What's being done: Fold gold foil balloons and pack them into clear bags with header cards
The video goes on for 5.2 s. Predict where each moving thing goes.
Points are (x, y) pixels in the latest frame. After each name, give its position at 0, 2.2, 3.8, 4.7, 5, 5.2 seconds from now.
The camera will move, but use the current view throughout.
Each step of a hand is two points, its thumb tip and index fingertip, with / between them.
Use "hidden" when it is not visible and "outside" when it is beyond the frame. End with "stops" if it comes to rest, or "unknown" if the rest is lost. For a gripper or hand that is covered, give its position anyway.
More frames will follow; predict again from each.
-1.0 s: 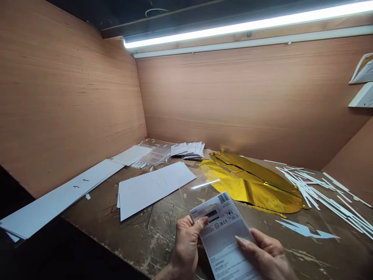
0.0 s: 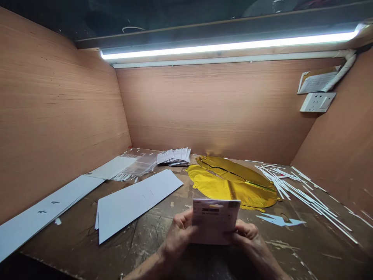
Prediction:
printed folded header card: (214, 222) hidden (204, 201) (201, 214) stops
clear plastic bag: (214, 222) hidden (205, 204) (203, 220) stops
white straw: hidden hidden (233, 220) (211, 236) (212, 236) (215, 236)
right hand: (226, 232)/(222, 233) (289, 187)/(292, 188) (255, 237)/(250, 246) (222, 241)/(220, 244) (224, 236)/(224, 242) (228, 243)/(227, 252)

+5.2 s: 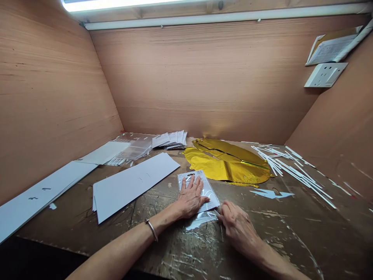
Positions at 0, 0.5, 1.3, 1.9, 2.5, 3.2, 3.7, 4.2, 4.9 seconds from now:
printed folded header card: (198, 192) (199, 193) (200, 194) (198, 194) (194, 191) (171, 139) stops
clear plastic bag: (199, 199) (200, 200) (202, 201) (198, 195) (194, 191) (171, 139) stops
gold foil balloon: (228, 151) (228, 151) (228, 151) (228, 151) (228, 151) (228, 151) (236, 149) (232, 154) (242, 160)
right hand: (223, 215)/(223, 223) (223, 214)/(216, 212) (297, 194)/(285, 185) (216, 204)/(222, 213) (207, 207)/(205, 194) (178, 137)/(178, 139) (205, 140)/(206, 137) (254, 162)/(253, 165) (251, 139)/(253, 141)

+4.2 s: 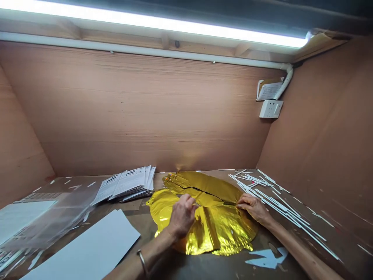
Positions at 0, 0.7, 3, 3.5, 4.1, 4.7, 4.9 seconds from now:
gold foil balloon: (213, 194) (226, 205) outside outside outside outside outside
left hand: (195, 205)/(196, 206) (222, 180)/(223, 185) (118, 239)/(109, 247) (145, 267)/(146, 268) outside outside outside
right hand: (239, 204)/(238, 208) (230, 178)/(232, 179) unknown

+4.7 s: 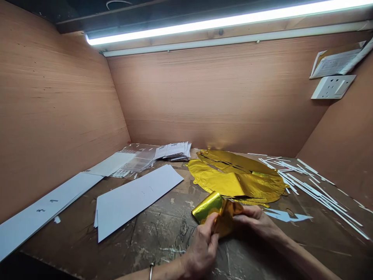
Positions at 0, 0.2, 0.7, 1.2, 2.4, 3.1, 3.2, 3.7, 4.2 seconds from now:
gold foil balloon: (217, 212) (212, 212) (209, 215) (209, 208) (217, 219) (216, 219) (215, 220) (210, 225) (209, 226)
left hand: (217, 236)/(223, 219) (211, 232)/(209, 206) (216, 271)/(215, 219) (210, 234)/(217, 220) (217, 263)/(221, 230) (214, 241)/(221, 230) (213, 237)/(217, 221) (205, 234)/(209, 245) (204, 245)/(208, 224)
right hand: (233, 217)/(232, 222) (221, 211)/(227, 215) (215, 208)/(217, 208) (214, 205)/(218, 206) (231, 234)/(228, 239) (229, 224)/(226, 224) (228, 225)/(226, 224) (226, 226)/(226, 232) (224, 227)/(223, 232)

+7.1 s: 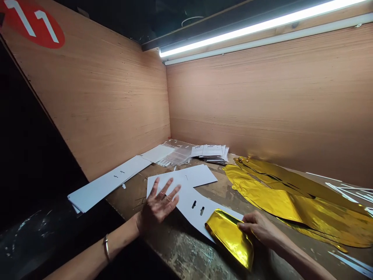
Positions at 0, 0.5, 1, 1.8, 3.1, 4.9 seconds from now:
gold foil balloon: (231, 236) (225, 228) (227, 227) (222, 223) hidden hidden
printed folded header card: (197, 208) (199, 204) (222, 204) (200, 205) (229, 217) hidden
left hand: (173, 203)/(180, 196) (187, 190)/(185, 185) (211, 213)/(216, 194) (189, 184)/(187, 171) (220, 237)/(220, 209) unknown
right hand: (240, 225)/(246, 234) (235, 217)/(240, 223) (234, 214)/(237, 219) (233, 213)/(237, 219) (232, 214)/(234, 218) unknown

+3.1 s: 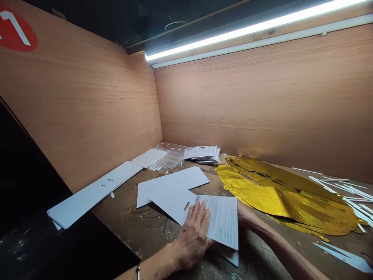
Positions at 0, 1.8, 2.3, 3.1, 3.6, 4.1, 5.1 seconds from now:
printed folded header card: (220, 219) hidden hidden (250, 194) (264, 194) (292, 243) (247, 235)
clear plastic bag: hidden (172, 158) (173, 158) (225, 204) (227, 227) (214, 193) (217, 199)

